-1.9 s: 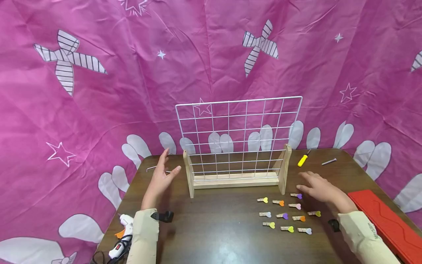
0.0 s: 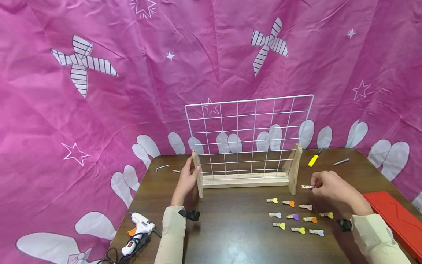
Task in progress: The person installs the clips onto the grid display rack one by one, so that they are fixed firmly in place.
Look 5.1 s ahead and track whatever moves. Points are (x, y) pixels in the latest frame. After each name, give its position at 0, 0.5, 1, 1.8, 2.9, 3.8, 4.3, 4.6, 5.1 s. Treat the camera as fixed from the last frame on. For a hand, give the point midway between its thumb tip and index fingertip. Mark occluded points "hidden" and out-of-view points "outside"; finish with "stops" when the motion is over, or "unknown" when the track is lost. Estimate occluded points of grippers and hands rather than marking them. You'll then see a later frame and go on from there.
purple heart wooden clip: (308, 187) (298, 170) (269, 153) (220, 107) (189, 104) stops
right hand: (313, 190) (302, 172) (271, 151) (224, 100) (191, 94) (226, 125) (257, 160) (266, 178) (273, 199)

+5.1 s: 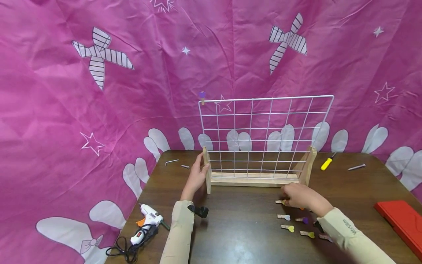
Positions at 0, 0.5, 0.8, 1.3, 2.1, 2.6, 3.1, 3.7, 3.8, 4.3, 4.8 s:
yellow heart wooden clip: (282, 202) (281, 202) (280, 203) (272, 196) (248, 153) (229, 109) (216, 98) stops
right hand: (284, 201) (284, 203) (283, 204) (273, 195) (249, 151) (232, 104) (217, 89) (216, 94) (216, 94) (248, 101) (274, 128)

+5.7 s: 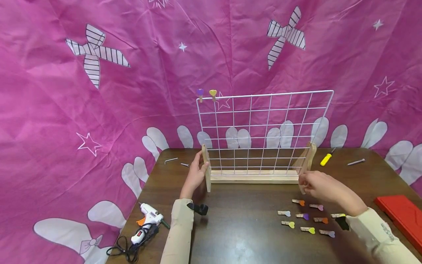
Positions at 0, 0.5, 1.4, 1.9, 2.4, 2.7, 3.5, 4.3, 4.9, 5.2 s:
orange heart wooden clip: (299, 202) (299, 202) (298, 199) (283, 182) (259, 161) (251, 140) (228, 93) stops
right hand: (301, 188) (301, 204) (296, 202) (285, 183) (262, 160) (254, 138) (230, 86) (232, 90) (263, 108) (274, 125)

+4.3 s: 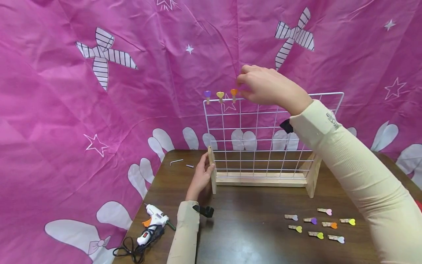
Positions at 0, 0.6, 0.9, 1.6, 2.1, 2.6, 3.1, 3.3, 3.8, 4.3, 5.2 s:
pink heart wooden clip: (325, 211) (325, 211) (325, 211) (325, 211) (325, 211) (325, 211) (324, 213) (324, 212) (322, 212) (315, 204) (283, 169)
right hand: (239, 92) (270, 110) (281, 128) (307, 174) (324, 203) (330, 214) (329, 215) (328, 215) (324, 215) (319, 206) (286, 167)

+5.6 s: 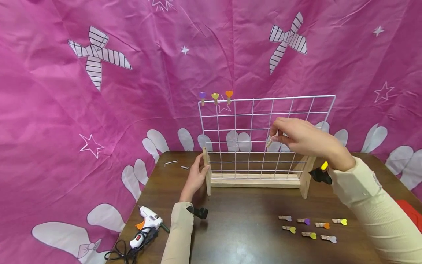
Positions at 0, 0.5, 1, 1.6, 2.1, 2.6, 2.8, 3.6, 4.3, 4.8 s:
pink heart wooden clip: (270, 141) (254, 100) (242, 94) stops
right hand: (273, 138) (260, 94) (245, 90) (245, 93) (270, 106) (289, 140) (288, 160) (287, 214) stops

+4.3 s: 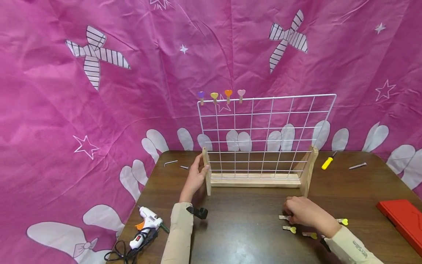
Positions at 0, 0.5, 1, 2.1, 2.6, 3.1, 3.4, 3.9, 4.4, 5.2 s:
pale blue heart wooden clip: (285, 218) (282, 217) (282, 195) (257, 94) (254, 93) stops
right hand: (289, 218) (287, 218) (279, 194) (258, 91) (254, 90) (253, 93) (263, 96) (289, 129) (310, 173) (345, 222)

